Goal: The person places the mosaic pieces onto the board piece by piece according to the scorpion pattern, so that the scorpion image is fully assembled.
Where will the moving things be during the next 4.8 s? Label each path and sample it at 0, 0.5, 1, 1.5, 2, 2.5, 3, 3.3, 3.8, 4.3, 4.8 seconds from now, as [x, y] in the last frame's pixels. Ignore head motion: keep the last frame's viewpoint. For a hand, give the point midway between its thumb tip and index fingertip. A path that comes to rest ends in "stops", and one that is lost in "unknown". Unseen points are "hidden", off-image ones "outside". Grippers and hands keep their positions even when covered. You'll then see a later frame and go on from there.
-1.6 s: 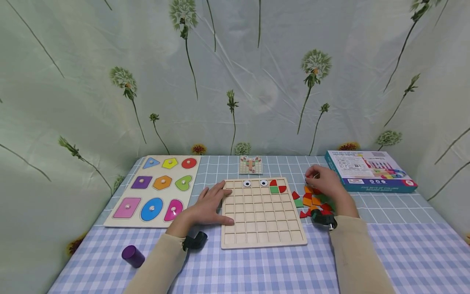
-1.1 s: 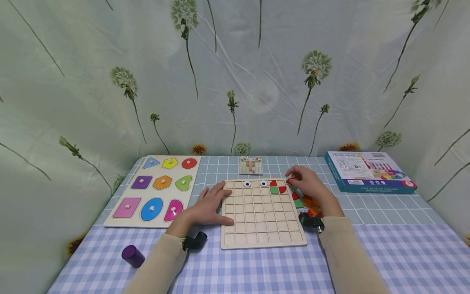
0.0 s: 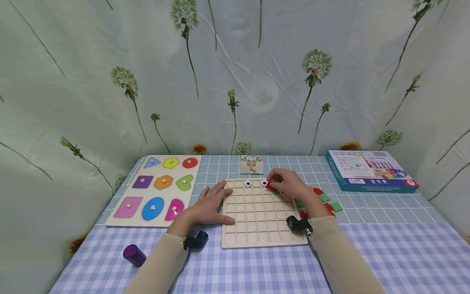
red quarter-circle mosaic piece: [296, 195] [296, 195] [296, 195] [296, 195] [296, 195] [296, 195] [296, 195] [296, 195] [296, 194] [295, 189] [292, 186]
right hand: [267, 184] [263, 187] [261, 190] [264, 187] [265, 187] [286, 181] [294, 192] [294, 196] [295, 195] [295, 188] [291, 186]

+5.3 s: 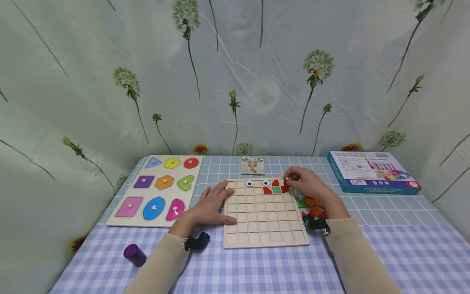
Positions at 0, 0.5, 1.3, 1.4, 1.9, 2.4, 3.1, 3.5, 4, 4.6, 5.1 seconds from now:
red quarter-circle mosaic piece: [286, 183] [273, 184] [251, 188] stops
right hand: [284, 182] [270, 183] [248, 187] [248, 188] [248, 190] [247, 191] [254, 193] [265, 195] [283, 193] [302, 194] [315, 199]

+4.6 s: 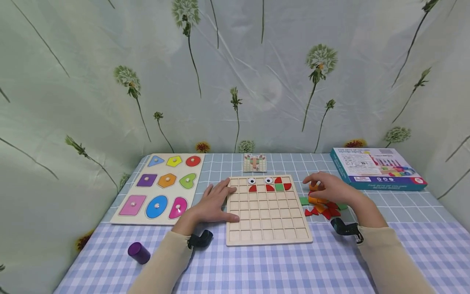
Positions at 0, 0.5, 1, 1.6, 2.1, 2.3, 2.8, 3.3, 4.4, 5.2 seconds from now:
green square mosaic piece: hidden hidden [326, 194] [320, 190] [322, 190] [319, 189] [307, 184] [293, 186] [264, 189] [248, 186]
right hand: [305, 192] [318, 196] [323, 199] [316, 194] [317, 193] [314, 192] [304, 185] [290, 189] [262, 191] [244, 187]

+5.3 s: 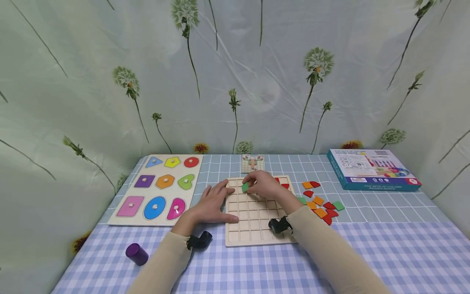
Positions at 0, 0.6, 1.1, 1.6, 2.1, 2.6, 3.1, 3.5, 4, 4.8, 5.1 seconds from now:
right hand: [242, 188] [241, 191] [239, 190] [240, 190] [248, 190] [267, 179] [294, 173] [305, 178] [311, 184] [312, 181] [312, 175]

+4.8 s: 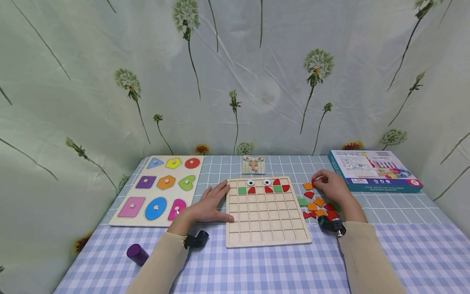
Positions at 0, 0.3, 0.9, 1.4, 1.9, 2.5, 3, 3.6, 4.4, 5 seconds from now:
red quarter-circle mosaic piece: [316, 179] [315, 177] [307, 177] [297, 176] [283, 180] [280, 181] [281, 181] [272, 174] [255, 178] [245, 181]
right hand: [313, 182] [313, 176] [306, 175] [294, 174] [284, 177] [280, 182] [280, 181] [270, 174] [250, 178] [241, 179]

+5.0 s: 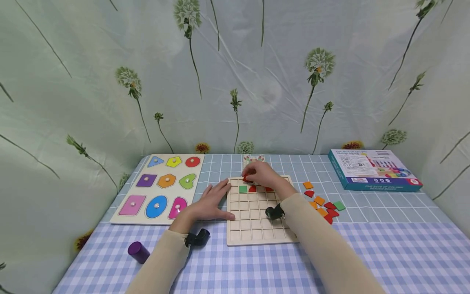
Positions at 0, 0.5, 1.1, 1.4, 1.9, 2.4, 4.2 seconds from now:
right hand: [242, 177] [238, 177] [238, 182] [240, 183] [245, 184] [263, 182] [305, 195]

